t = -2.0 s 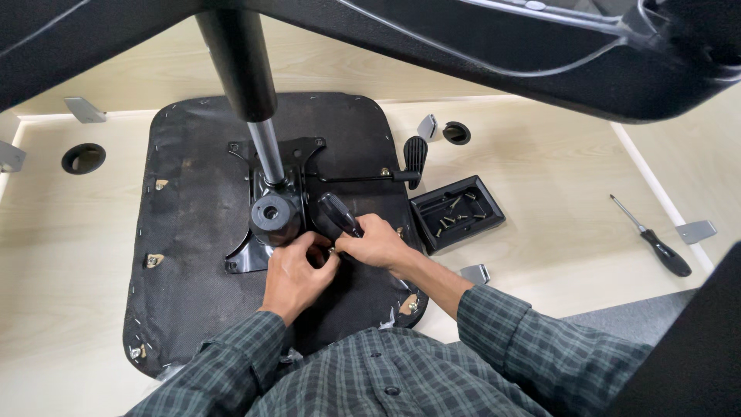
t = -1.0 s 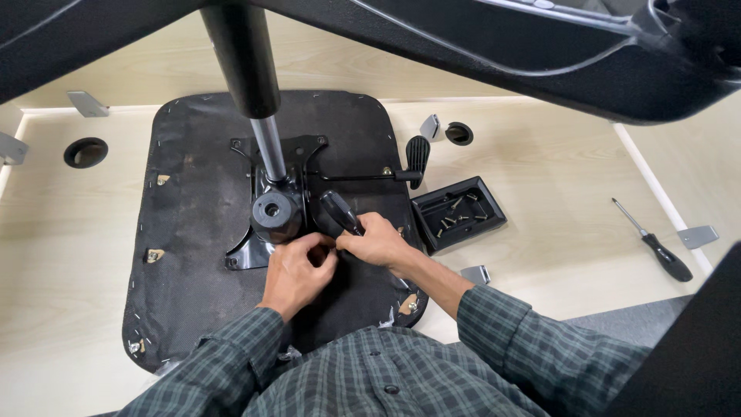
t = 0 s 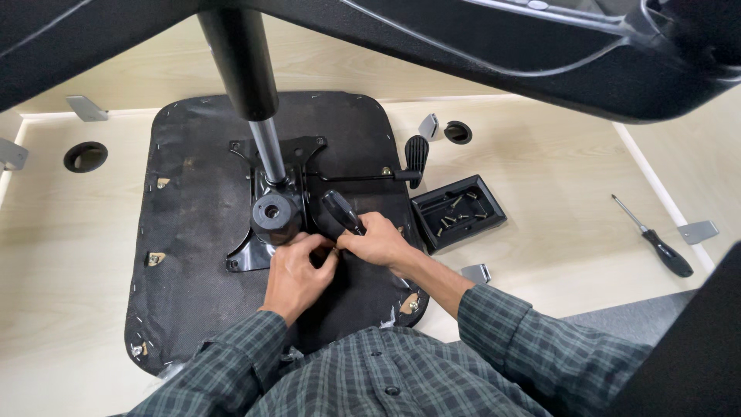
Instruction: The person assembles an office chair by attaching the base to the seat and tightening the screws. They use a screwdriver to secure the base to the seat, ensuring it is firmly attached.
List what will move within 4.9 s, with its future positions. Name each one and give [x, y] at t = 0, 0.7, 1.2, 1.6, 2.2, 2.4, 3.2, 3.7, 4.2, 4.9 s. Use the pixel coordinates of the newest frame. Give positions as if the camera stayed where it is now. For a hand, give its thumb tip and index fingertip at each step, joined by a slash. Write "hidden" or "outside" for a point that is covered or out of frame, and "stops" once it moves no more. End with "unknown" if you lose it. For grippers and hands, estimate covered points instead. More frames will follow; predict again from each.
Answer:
screwdriver with glossy black handle: [351, 220] [335, 199] [339, 204] [337, 203] [339, 192] [339, 187] [337, 208] [341, 207] [331, 206] [334, 209]
right hand: [341, 242]/[354, 246] [307, 205]/[331, 215] [308, 210]/[328, 222] [307, 209]/[331, 221] [319, 204]/[328, 203] [324, 203]/[324, 199] [318, 224]/[330, 205] [317, 226]/[329, 208] [317, 224]/[321, 205] [315, 220]/[332, 210]

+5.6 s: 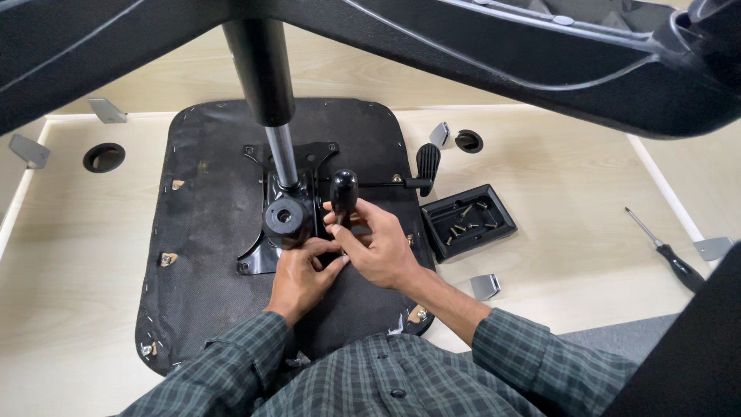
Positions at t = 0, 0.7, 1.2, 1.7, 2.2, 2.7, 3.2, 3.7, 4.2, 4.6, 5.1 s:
screwdriver with glossy black handle: [344, 208] [343, 212] [333, 209] [347, 205] [348, 209] [344, 205] [333, 217] [350, 212] [428, 195] [458, 205] [464, 212]
left hand: [344, 259]/[341, 247] [345, 260]/[339, 250] [345, 259]/[339, 242] [339, 266]/[340, 243] [341, 265]/[340, 247] [345, 259]/[338, 251] [344, 260]/[337, 253] [344, 259]/[338, 252] [392, 238]/[391, 226] [400, 228]/[402, 217] [397, 229]/[400, 218]
right hand: [330, 228]/[331, 209] [323, 229]/[337, 217] [328, 227]/[329, 213] [334, 224]/[337, 206] [332, 223]/[337, 209] [337, 222]/[337, 209] [322, 235]/[333, 217] [328, 222]/[339, 222] [418, 215]/[433, 219] [460, 223]/[465, 216] [455, 236]/[473, 233]

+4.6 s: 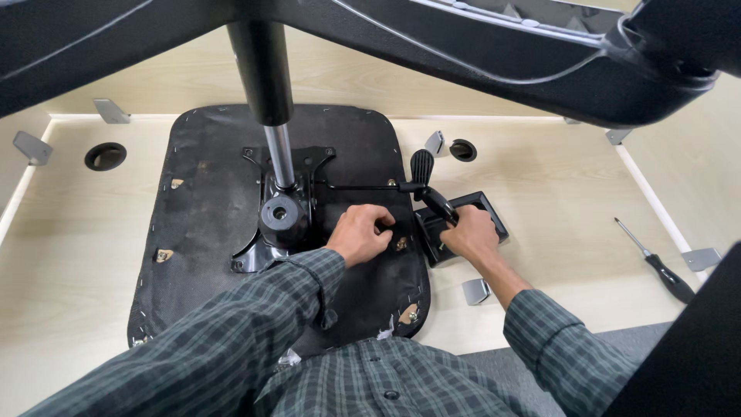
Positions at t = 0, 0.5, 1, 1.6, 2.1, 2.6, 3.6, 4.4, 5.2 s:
screwdriver with glossy black handle: [446, 211] [452, 218] [459, 213] [410, 220] [323, 249] [277, 265] [274, 253] [260, 252] [249, 240]
small brass screw: hidden hidden hidden [388, 245] [307, 263] [283, 261] [241, 258] [242, 269] [245, 266]
left hand: [387, 232]/[390, 221] [385, 233]/[388, 223] [384, 234]/[386, 224] [388, 254]/[392, 247] [308, 267]/[316, 265] [273, 279]/[279, 279] [236, 260]/[243, 260] [234, 266]/[240, 270] [244, 271]/[240, 267]
right hand: [448, 229]/[452, 222] [443, 242]/[460, 238] [451, 237]/[464, 238] [388, 248]/[401, 247] [307, 264]/[311, 257] [278, 276]/[284, 271] [268, 271]/[266, 264] [253, 279]/[258, 282] [243, 257]/[239, 262]

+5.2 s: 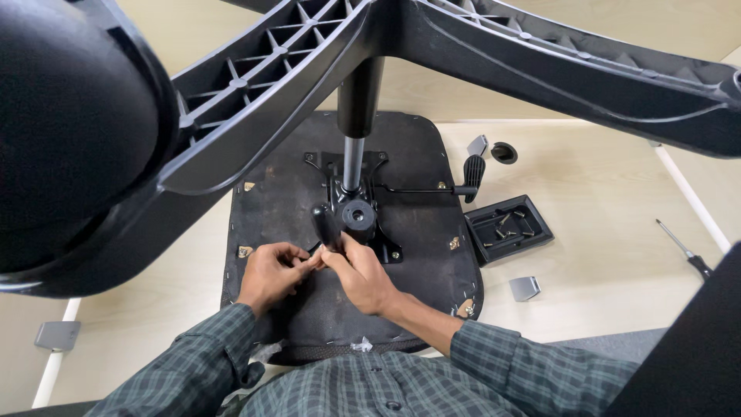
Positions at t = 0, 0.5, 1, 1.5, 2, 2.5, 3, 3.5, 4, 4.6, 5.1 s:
screwdriver with glossy black handle: [328, 235] [338, 218] [333, 227] [331, 225] [332, 223] [322, 222] [329, 221] [329, 224] [328, 222] [304, 231] [314, 229]
right hand: [324, 251]/[318, 255] [319, 233]/[327, 224] [320, 240]/[324, 221] [319, 240]/[323, 216] [319, 238]/[323, 212] [310, 236]/[317, 225] [316, 235]/[326, 203] [316, 236]/[324, 204] [313, 236]/[322, 201] [298, 246]/[303, 225] [304, 243]/[310, 231]

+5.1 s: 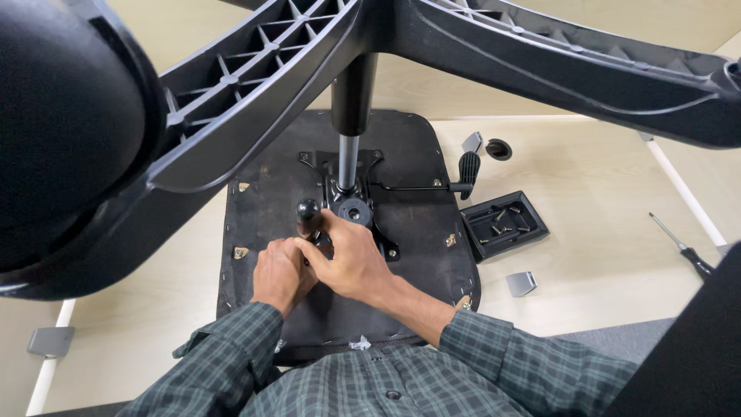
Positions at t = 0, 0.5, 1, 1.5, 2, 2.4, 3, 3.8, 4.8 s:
screwdriver with glossy black handle: [309, 228] [293, 225] [297, 223] [284, 224] [299, 231] [302, 225] [295, 218] [289, 218] [289, 222]
right hand: [299, 242]/[306, 230] [285, 240]/[288, 222] [287, 239]/[298, 219] [286, 242]/[287, 215] [282, 245]/[296, 237] [281, 236]/[300, 226] [286, 233]/[298, 215] [282, 233]/[287, 200] [284, 234]/[284, 191]

